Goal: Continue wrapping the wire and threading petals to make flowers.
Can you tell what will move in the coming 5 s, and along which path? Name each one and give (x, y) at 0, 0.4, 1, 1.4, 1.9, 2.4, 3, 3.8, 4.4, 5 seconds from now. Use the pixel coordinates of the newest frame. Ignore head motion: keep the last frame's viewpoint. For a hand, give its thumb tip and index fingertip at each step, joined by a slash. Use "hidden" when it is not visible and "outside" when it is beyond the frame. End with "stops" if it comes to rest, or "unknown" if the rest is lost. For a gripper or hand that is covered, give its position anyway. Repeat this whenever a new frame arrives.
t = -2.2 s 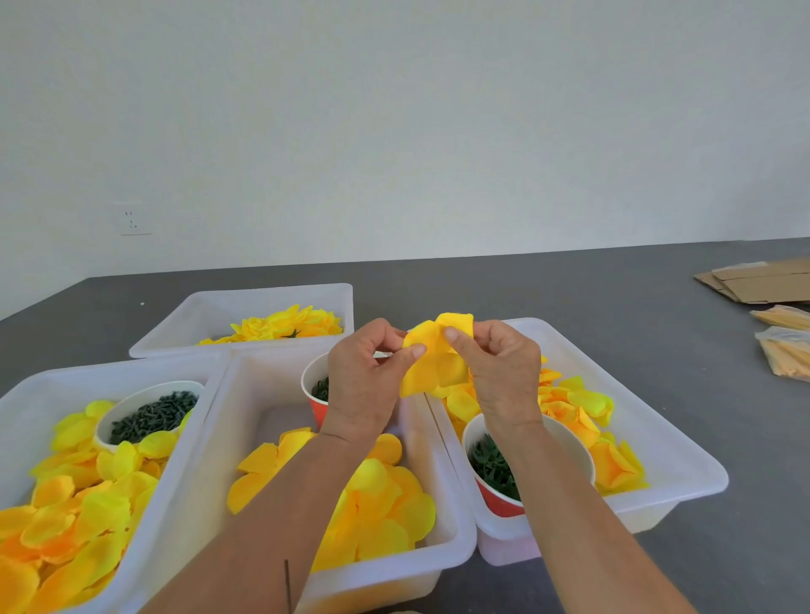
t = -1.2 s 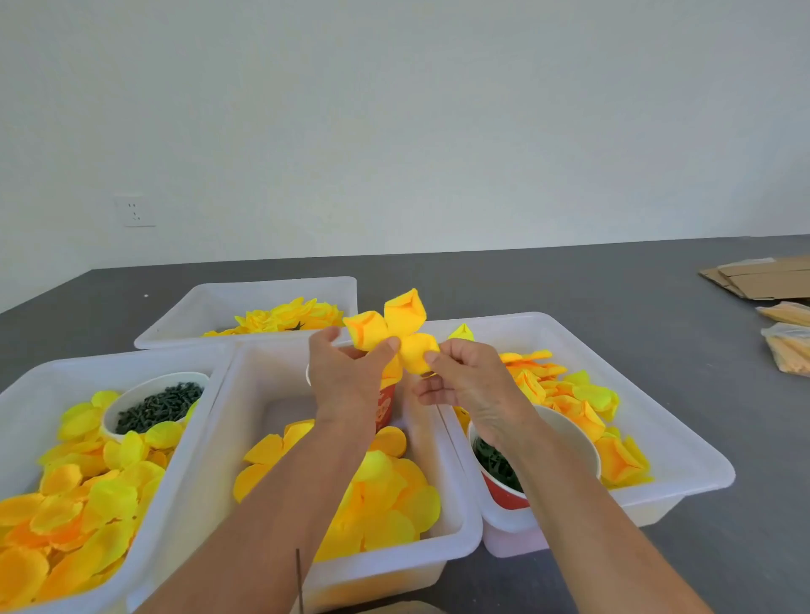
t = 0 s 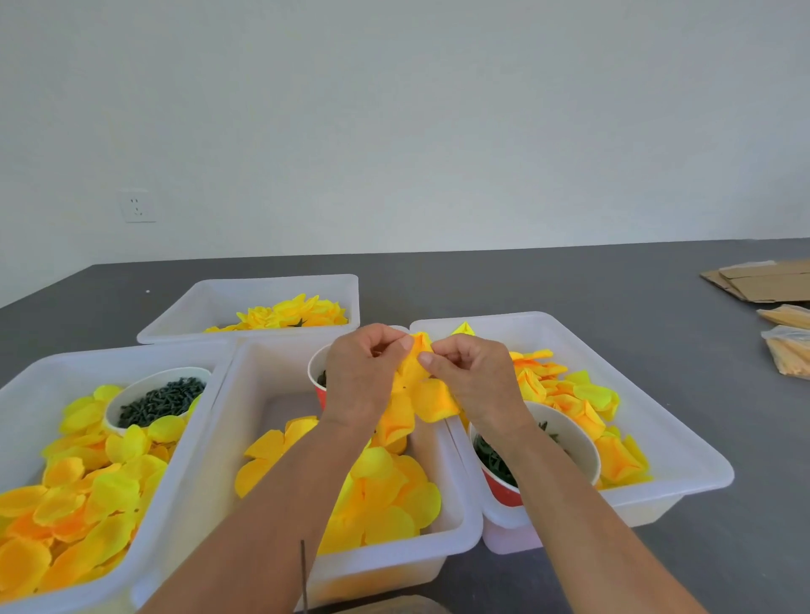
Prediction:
yellow-orange fabric petal stack: (413, 384) (413, 388) (425, 385) (415, 386) (417, 369) (415, 381) (411, 360) (421, 345) (423, 374) (406, 353)
left hand: (403, 334)/(413, 338) (407, 338)/(411, 343) (419, 340)/(421, 346) (419, 339)/(417, 355) (405, 355)/(406, 340) (419, 338)/(417, 353) (400, 342)/(397, 349) (396, 342)/(395, 345) (446, 370)/(429, 350) (389, 348)/(383, 341)
right hand: (422, 353)/(422, 352) (422, 350)/(412, 360) (425, 337)/(445, 366) (423, 341)/(430, 364) (434, 342)/(427, 347) (427, 352)/(415, 355) (425, 353)/(429, 341) (461, 323)/(455, 331) (428, 334)/(438, 359) (436, 338)/(449, 357)

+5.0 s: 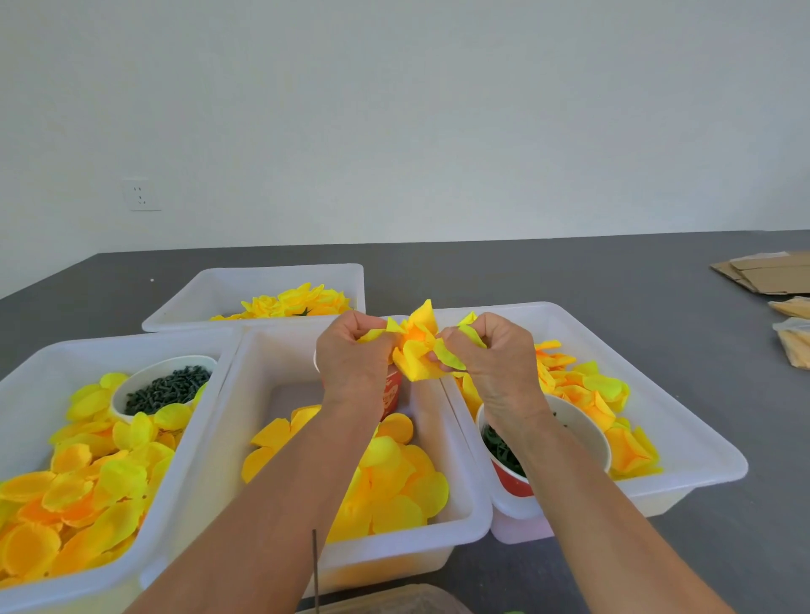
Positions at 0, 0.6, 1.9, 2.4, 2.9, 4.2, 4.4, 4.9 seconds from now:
yellow-orange fabric petal stack: (414, 342) (415, 345) (425, 357) (422, 357) (410, 348) (382, 329) (410, 342) (425, 367)
lemon-yellow fabric petal layer: hidden hidden hidden hidden (476, 333) (505, 333) (500, 334) hidden
left hand: (397, 337)/(391, 330) (393, 333)/(389, 326) (437, 339)/(409, 333) (403, 335)/(398, 338) (401, 330)/(391, 344) (364, 309)/(360, 331) (399, 319)/(397, 328) (421, 336)/(418, 340)
right hand: (444, 327)/(457, 346) (436, 343)/(437, 343) (442, 331)/(448, 347) (458, 325)/(461, 343) (494, 320)/(486, 342) (518, 330)/(532, 324) (528, 340)/(526, 315) (409, 344)/(415, 348)

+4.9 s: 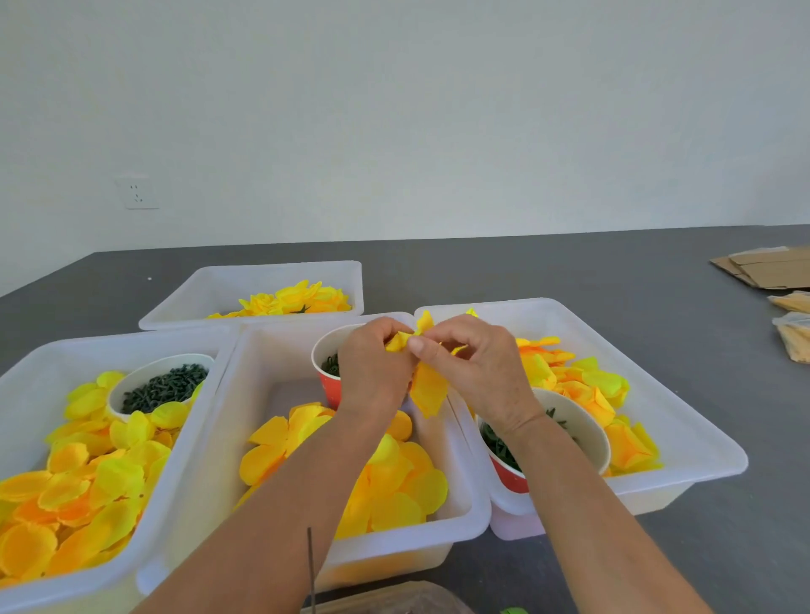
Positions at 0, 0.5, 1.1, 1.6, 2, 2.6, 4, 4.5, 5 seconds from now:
yellow-orange fabric petal stack: (423, 363) (445, 355) (434, 358) (421, 361) (422, 356) (397, 341) (482, 356) (445, 355) (445, 355)
lemon-yellow fabric petal layer: hidden hidden (460, 342) (453, 349) (452, 350) (463, 339) (512, 312) (473, 327) (484, 333)
left hand: (419, 333)/(416, 337) (453, 338)/(446, 325) (430, 337)/(419, 335) (412, 346)/(408, 338) (411, 339)/(419, 328) (377, 325)/(377, 323) (465, 346)/(457, 336) (449, 352)/(430, 345) (323, 344)/(313, 378)
right hand: (407, 341)/(412, 345) (454, 328)/(459, 332) (426, 337)/(442, 335) (456, 339)/(447, 334) (438, 332)/(442, 329) (458, 318)/(470, 339) (535, 314)/(528, 297) (472, 337)/(486, 343) (465, 343)/(456, 350)

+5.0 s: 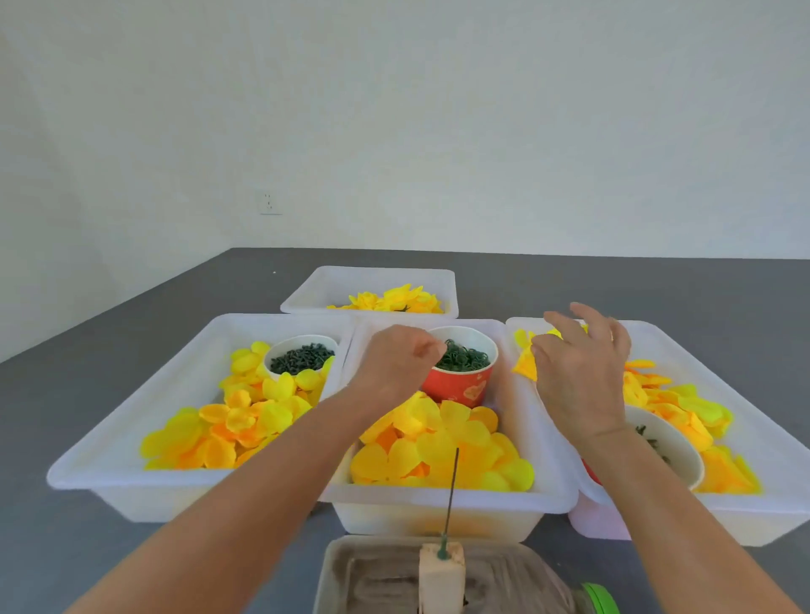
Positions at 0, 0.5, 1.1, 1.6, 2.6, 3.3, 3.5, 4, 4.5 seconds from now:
lemon-yellow fabric petal layer: (580, 345) (595, 353) stops
small green plastic flower piece: hidden hidden hidden (384, 311) (436, 356) (479, 362) (471, 378) (478, 404) (461, 432)
left hand: (436, 337)/(424, 364) (295, 351)/(299, 347) (310, 350)/(294, 355) (379, 320)/(389, 328) (441, 376)/(446, 374) (447, 402)/(455, 399) (447, 408)/(451, 398) (464, 491)/(463, 447) (466, 485)/(464, 471)
right hand: (559, 352)/(550, 357) (457, 356)/(448, 356) (450, 372)/(441, 374) (431, 336)/(427, 327) (436, 354)/(427, 354) (483, 360)/(469, 360) (478, 374)/(465, 374) (481, 420)/(478, 398) (465, 452)/(456, 430)

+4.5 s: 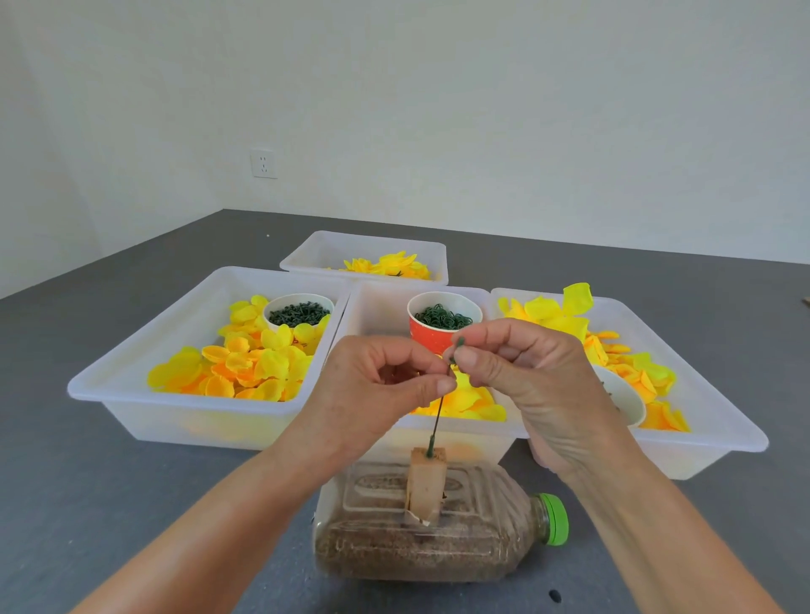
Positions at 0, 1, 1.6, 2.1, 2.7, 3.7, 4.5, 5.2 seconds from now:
small green plastic flower piece: (457, 346) (452, 348) (454, 348) (454, 347) (451, 353) (435, 420) (432, 435) (434, 429)
left hand: (457, 388)/(456, 381) (456, 385)/(454, 387) (457, 385)/(455, 384) (457, 384)/(455, 386) (455, 384)/(454, 387) (431, 432)/(435, 418) (446, 417)/(444, 409) (270, 334)/(270, 325)
right hand: (459, 360)/(453, 345) (458, 363)/(446, 346) (462, 367)/(450, 350) (460, 359)/(449, 348) (454, 374)/(446, 353) (423, 433)/(432, 433) (422, 441)/(427, 433) (449, 416)/(436, 407)

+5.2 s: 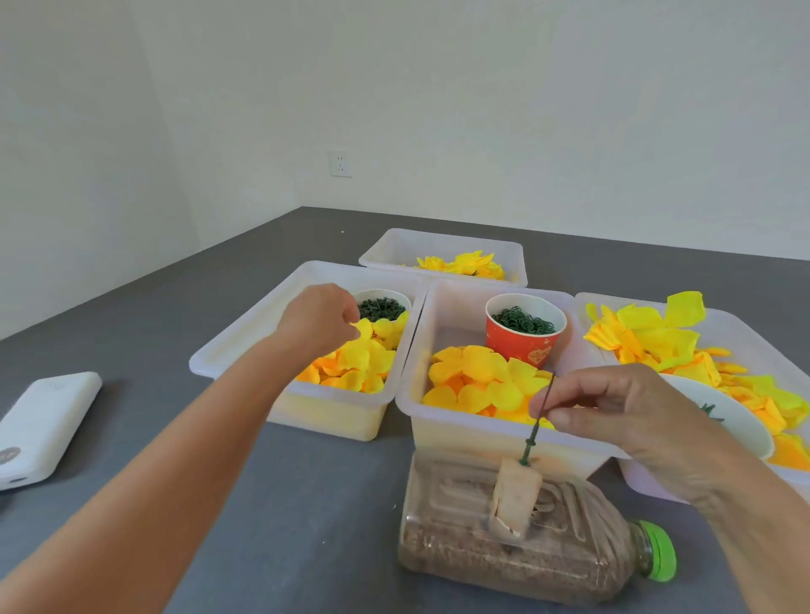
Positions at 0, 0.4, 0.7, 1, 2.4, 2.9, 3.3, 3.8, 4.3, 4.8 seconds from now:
small yellow four-lobed petal: hidden hidden (371, 340) (385, 295) (546, 318) (566, 335) (558, 354) (548, 376) (551, 376) (543, 402)
left hand: (355, 327)/(354, 319) (357, 357)/(358, 343) (357, 322)/(356, 326) (362, 296)/(358, 294) (520, 326)/(529, 319) (538, 323)/(530, 329) (530, 333)/(527, 339) (536, 360)/(532, 358) (544, 361)/(538, 357) (536, 380)/(528, 379)
right hand: (546, 426)/(534, 415) (520, 394)/(511, 384) (520, 395)/(510, 386) (509, 384)/(501, 375) (561, 324)/(547, 308) (607, 323)/(563, 328) (579, 352)/(551, 325) (543, 363)/(544, 335) (543, 360)/(538, 341) (530, 388)/(528, 363)

